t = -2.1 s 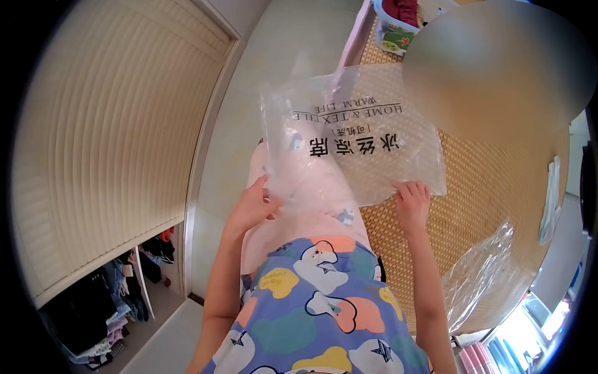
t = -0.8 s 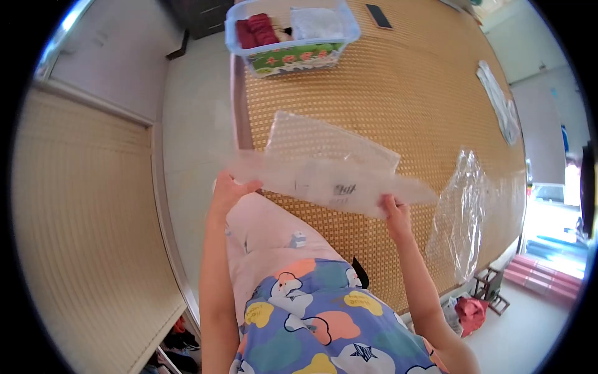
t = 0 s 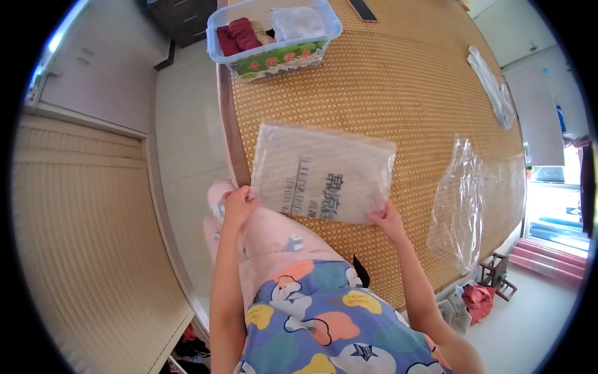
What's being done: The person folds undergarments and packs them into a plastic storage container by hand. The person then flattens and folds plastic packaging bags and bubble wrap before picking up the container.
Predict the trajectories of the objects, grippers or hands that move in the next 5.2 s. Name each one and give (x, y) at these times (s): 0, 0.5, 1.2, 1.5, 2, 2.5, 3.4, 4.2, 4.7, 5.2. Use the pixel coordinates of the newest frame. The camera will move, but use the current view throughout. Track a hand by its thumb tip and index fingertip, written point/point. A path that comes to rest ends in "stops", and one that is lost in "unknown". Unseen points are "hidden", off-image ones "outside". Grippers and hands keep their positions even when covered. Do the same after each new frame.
frosted plastic bag with black print: (323, 174) (333, 154) (325, 166) (368, 161) (310, 154) (313, 152) (327, 156) (301, 166) (300, 157) (301, 153)
left hand: (256, 197)/(250, 195) (262, 175)/(256, 170) (316, 215)/(327, 189) (322, 189)/(333, 170) (282, 160)/(268, 144) (305, 199)/(303, 175) (295, 190)/(308, 169) (265, 190)/(266, 197) (296, 178)/(300, 153) (302, 180)/(304, 148)
right hand: (374, 210)/(375, 200) (389, 192)/(392, 187) (378, 189)/(377, 188) (442, 172)/(427, 152) (372, 175)/(383, 161) (351, 193)/(361, 184) (373, 184)/(373, 188) (352, 178)/(354, 179) (325, 170)/(323, 153) (317, 170)/(316, 149)

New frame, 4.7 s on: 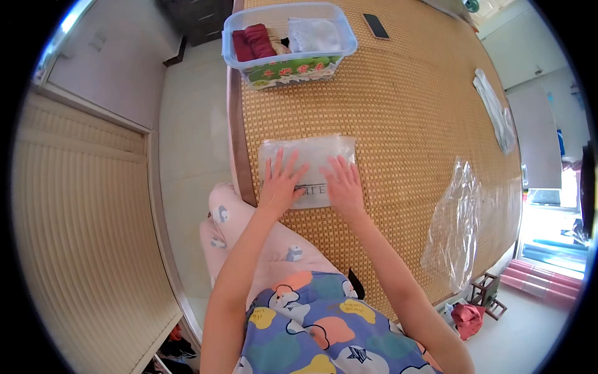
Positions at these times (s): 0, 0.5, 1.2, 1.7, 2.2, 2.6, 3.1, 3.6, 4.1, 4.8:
frosted plastic bag with black print: (308, 171) (307, 173) (305, 173) (288, 129) (290, 129) (295, 121) (283, 128) stops
clear plastic bag: (454, 223) (454, 223) (454, 223) (454, 223) (456, 223) (388, 172) (374, 167) (347, 162) (332, 160) (305, 167)
left hand: (299, 190)/(306, 166) (305, 192)/(310, 161) (296, 158)/(294, 135) (275, 139)/(265, 117) (305, 188)/(305, 164) (285, 169)/(284, 154) (303, 181)/(303, 179) (249, 143)/(255, 141) (258, 201)/(268, 202) (201, 195)/(207, 194)
right hand: (328, 184)/(328, 167) (321, 184)/(321, 162) (343, 193)/(344, 175) (418, 218)/(432, 208) (433, 220)/(437, 215) (363, 189)/(369, 171) (392, 216)/(405, 205) (401, 211)/(410, 205) (375, 208)/(379, 199) (395, 215)/(399, 205)

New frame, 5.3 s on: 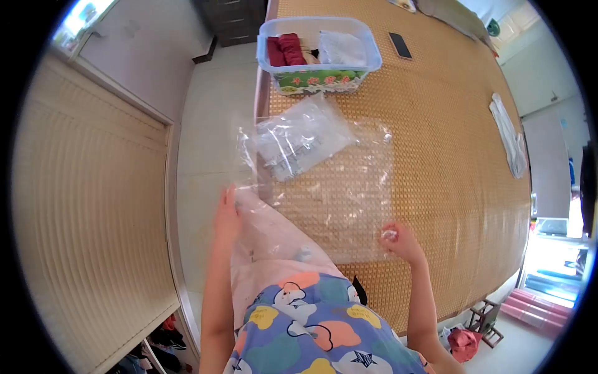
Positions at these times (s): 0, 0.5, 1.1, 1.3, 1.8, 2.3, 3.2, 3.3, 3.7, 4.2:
clear plastic bag: (316, 190) (310, 181) (298, 192) (300, 178) (264, 198) (286, 201) (292, 187) (308, 181) (316, 188) (328, 202)
left hand: (238, 210)/(231, 188) (228, 172)/(228, 173) (220, 173)/(218, 166) (201, 175)/(201, 166) (186, 150)/(195, 141) (192, 161)/(196, 162) (200, 147)/(204, 145) (213, 139)/(213, 131) (260, 229)/(265, 213) (260, 237)/(267, 221)
right hand: (382, 243)/(386, 229) (380, 177)/(386, 170) (374, 154)/(373, 150) (397, 155)/(396, 150) (421, 158)/(399, 157) (384, 148)/(381, 160) (425, 122)/(416, 125) (435, 118)/(432, 115) (350, 237)/(336, 220) (398, 227)/(388, 218)

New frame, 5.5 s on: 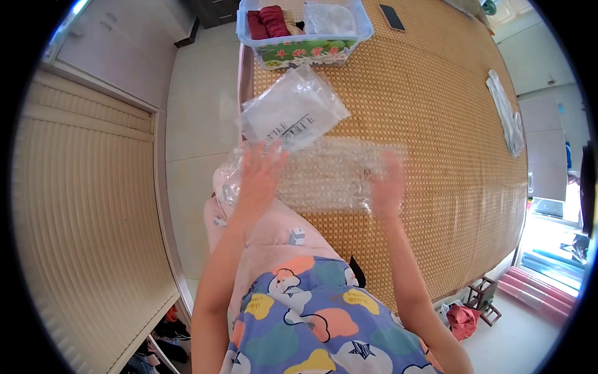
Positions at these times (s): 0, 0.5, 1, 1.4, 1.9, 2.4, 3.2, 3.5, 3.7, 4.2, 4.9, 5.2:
clear plastic bag: (316, 176) (314, 178) (315, 178) (325, 174) (355, 186) (374, 173) (366, 182) (369, 184) (369, 183) (357, 190) (358, 186) (342, 158)
left hand: (277, 176)/(284, 151) (273, 182)/(270, 157) (244, 168)/(226, 151) (250, 180)/(249, 173) (306, 169)/(308, 140) (330, 204)/(323, 201) (316, 205)/(319, 193) (342, 217)/(363, 198) (341, 208)/(351, 189) (321, 191)/(330, 189) (332, 179)/(317, 167) (310, 157)/(306, 149)
right hand: (372, 176)/(386, 156) (346, 186)/(352, 162) (348, 184)/(350, 161) (292, 232)/(287, 192) (346, 236)/(338, 222) (372, 226)/(367, 229) (376, 212)/(371, 220) (373, 210)/(373, 215) (383, 228)/(387, 209) (374, 213)/(372, 208) (381, 191)/(394, 189) (382, 151)/(392, 142)

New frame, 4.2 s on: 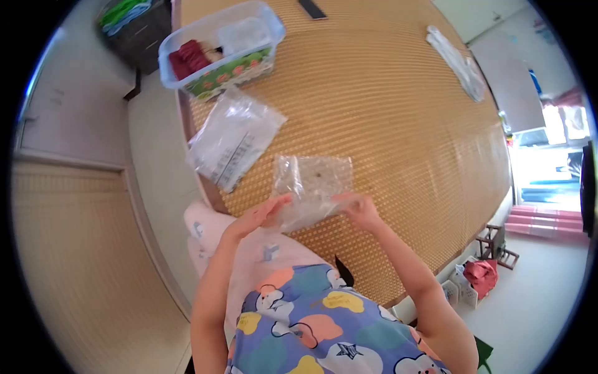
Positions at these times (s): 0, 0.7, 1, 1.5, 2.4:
clear plastic bag: (313, 190) (316, 185) (286, 164) (231, 136) (211, 140)
left hand: (275, 202)/(287, 197) (289, 186)/(273, 179) (254, 174)/(251, 167) (237, 162)/(223, 143) (206, 170)/(196, 158)
right hand: (338, 206)/(336, 202) (340, 182)/(355, 176) (322, 145)/(332, 132) (232, 147)/(228, 125) (217, 59)/(223, 67)

